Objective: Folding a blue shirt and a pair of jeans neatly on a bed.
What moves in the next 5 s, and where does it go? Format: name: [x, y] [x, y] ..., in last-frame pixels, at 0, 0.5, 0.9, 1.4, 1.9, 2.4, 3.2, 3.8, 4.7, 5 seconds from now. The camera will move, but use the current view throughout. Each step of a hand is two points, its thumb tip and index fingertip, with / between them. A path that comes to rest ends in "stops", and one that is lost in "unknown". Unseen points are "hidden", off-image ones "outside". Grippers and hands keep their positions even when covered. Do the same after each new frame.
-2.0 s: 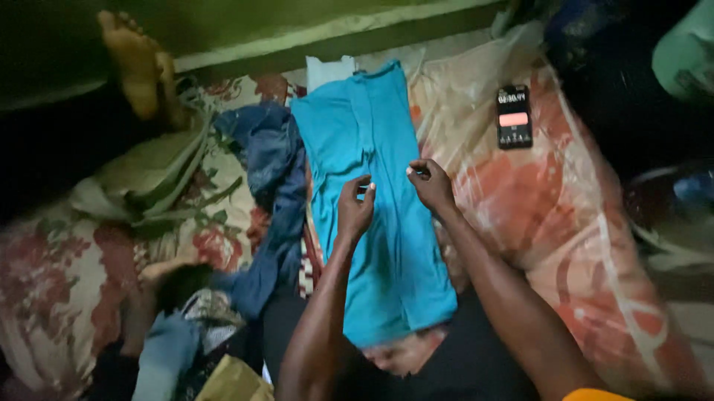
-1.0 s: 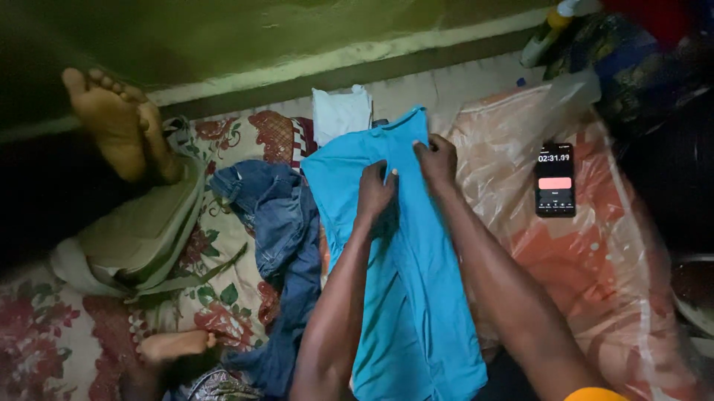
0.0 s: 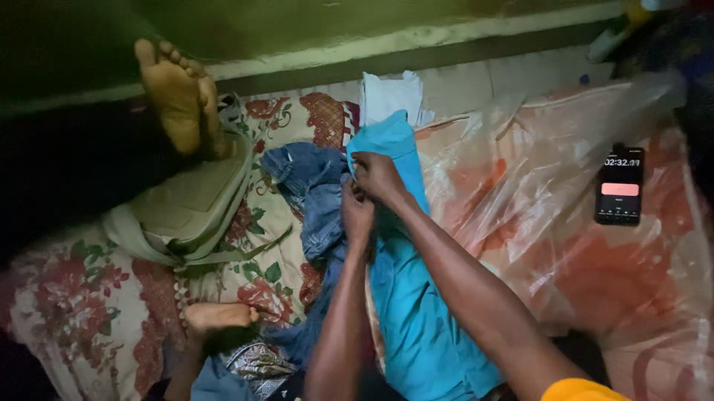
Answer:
turquoise blue shirt: [404, 262] [407, 260] [421, 245] [414, 239] [412, 244] [406, 243] [397, 225] [402, 246] [409, 253] [407, 259]
left hand: [370, 191]/[357, 177] [373, 175]/[366, 171] [395, 148]/[388, 130] [370, 191]/[370, 180] [401, 233]/[393, 221] [409, 277]/[390, 247] [406, 278]/[387, 244] [391, 318]/[382, 288] [396, 287]/[389, 286] [391, 294]/[379, 294]
right hand: [354, 166]/[354, 160] [392, 166]/[395, 164] [427, 143]/[434, 127] [424, 207]/[434, 201] [424, 236]/[432, 228] [412, 284]/[421, 256] [399, 282]/[402, 251] [439, 305]/[447, 280] [425, 354]/[421, 330] [441, 359]/[429, 350]

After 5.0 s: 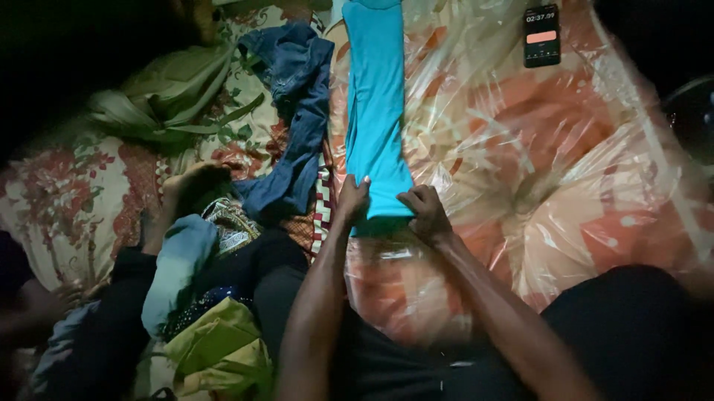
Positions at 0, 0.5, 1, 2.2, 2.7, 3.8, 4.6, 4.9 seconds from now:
turquoise blue shirt: [376, 114] [378, 112] [379, 104] [397, 116] [386, 109] [387, 111] [386, 105] [384, 117]
left hand: [368, 177]/[358, 184] [376, 196]/[362, 196] [383, 192]/[367, 198] [407, 156]/[400, 131] [374, 183]/[363, 182] [395, 210]/[385, 185] [382, 208]/[386, 200] [386, 235]/[389, 224]
right hand: [414, 212]/[401, 196] [429, 211]/[419, 194] [423, 186]/[430, 185] [428, 171]/[437, 174] [424, 184]/[427, 196] [432, 214]/[435, 182] [435, 201]/[429, 190] [435, 229]/[424, 217]

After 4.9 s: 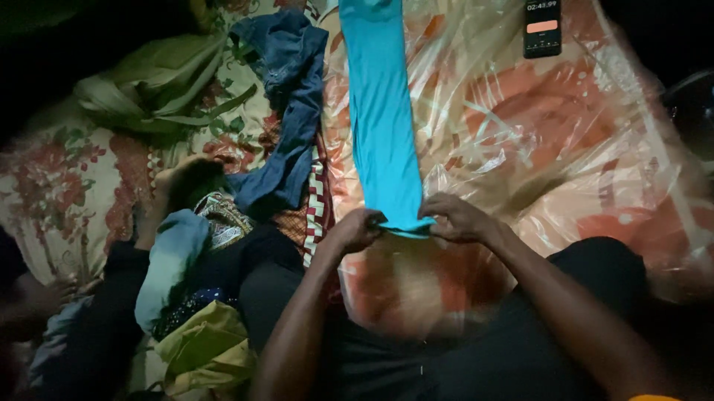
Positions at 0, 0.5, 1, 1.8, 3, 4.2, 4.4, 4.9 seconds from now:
turquoise blue shirt: [380, 114] [385, 106] [382, 107] [384, 120] [384, 108] [386, 126] stops
left hand: [381, 234]/[384, 223] [378, 183]/[369, 170] [370, 184]/[350, 168] [360, 215]/[354, 213] [366, 172]/[355, 172] [376, 216]/[376, 201] [379, 168]/[373, 159] [375, 173]/[365, 159]
right hand: [429, 230]/[419, 217] [410, 168]/[412, 156] [420, 183]/[422, 182] [430, 207]/[433, 203] [417, 164]/[424, 167] [432, 213]/[424, 195] [424, 158]/[423, 158] [414, 145]/[420, 135]

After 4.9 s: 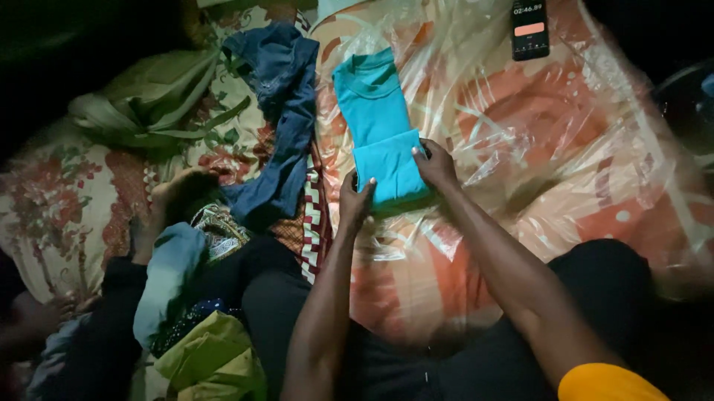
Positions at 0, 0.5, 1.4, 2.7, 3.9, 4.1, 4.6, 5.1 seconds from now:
turquoise blue shirt: [382, 134] [388, 131] [392, 141] [400, 160] [394, 166] [396, 165] [386, 157] [394, 161]
left hand: [374, 180]/[362, 167] [383, 207]/[370, 209] [402, 219]/[394, 186] [383, 165]/[371, 152] [385, 174]/[380, 164] [402, 164]/[388, 151] [376, 157]/[356, 145] [375, 156]/[377, 154]
right hand: [412, 150]/[417, 140] [429, 191]/[438, 185] [428, 210]/[414, 173] [415, 157]/[431, 135] [393, 179]/[402, 161] [405, 156]/[395, 151] [413, 146]/[417, 143] [410, 147]/[404, 143]

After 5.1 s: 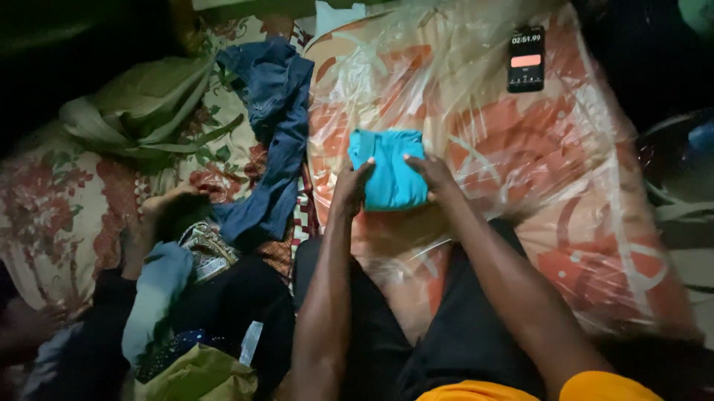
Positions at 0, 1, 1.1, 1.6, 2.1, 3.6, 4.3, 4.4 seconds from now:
turquoise blue shirt: [389, 169] [358, 7] outside outside [337, 19] [350, 11] stops
blue denim jeans: [279, 134] [279, 134] [279, 134] [279, 134] [279, 134] [311, 128] [391, 136] [400, 140]
left hand: [371, 163]/[373, 162] [340, 8]/[332, 6] outside [330, 25]/[308, 8] [338, 65]/[325, 49] [348, 119]/[334, 102] [355, 134]/[366, 122] [359, 123]/[371, 121]
right hand: [405, 156]/[400, 152] [372, 7]/outside outside [357, 11]/outside [344, 36]/[350, 20] [328, 84]/[326, 76] [434, 19]/[407, 26] [450, 7]/[418, 16]

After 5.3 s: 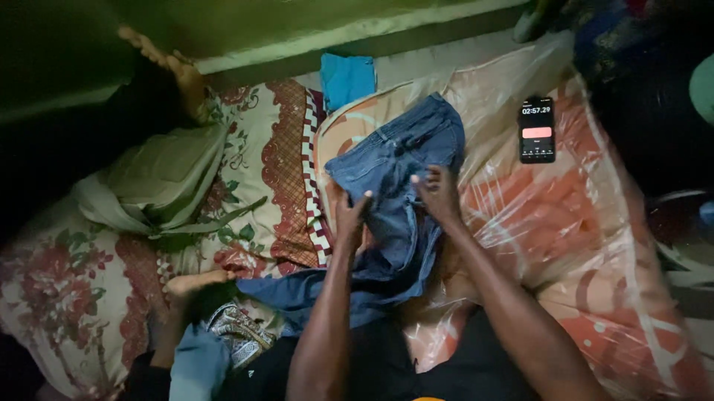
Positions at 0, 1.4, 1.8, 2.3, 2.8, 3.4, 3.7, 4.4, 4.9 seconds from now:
blue denim jeans: [393, 209] [392, 211] [385, 188] [378, 197] [380, 191] [381, 204] [381, 209] [385, 212] [394, 224]
left hand: [370, 192]/[362, 181] [308, 156]/[290, 133] [364, 198]/[352, 187] [320, 192]/[323, 188] [359, 195]/[358, 191] [356, 198]/[355, 195] [360, 206]/[330, 190] [361, 210]/[365, 205] [397, 234]/[386, 212]
right hand: [413, 181]/[429, 167] [432, 132]/[438, 117] [420, 159]/[424, 168] [431, 166]/[435, 161] [392, 196]/[398, 181] [392, 201]/[405, 206] [391, 203]/[388, 203] [394, 202]/[393, 205] [417, 190]/[409, 177]

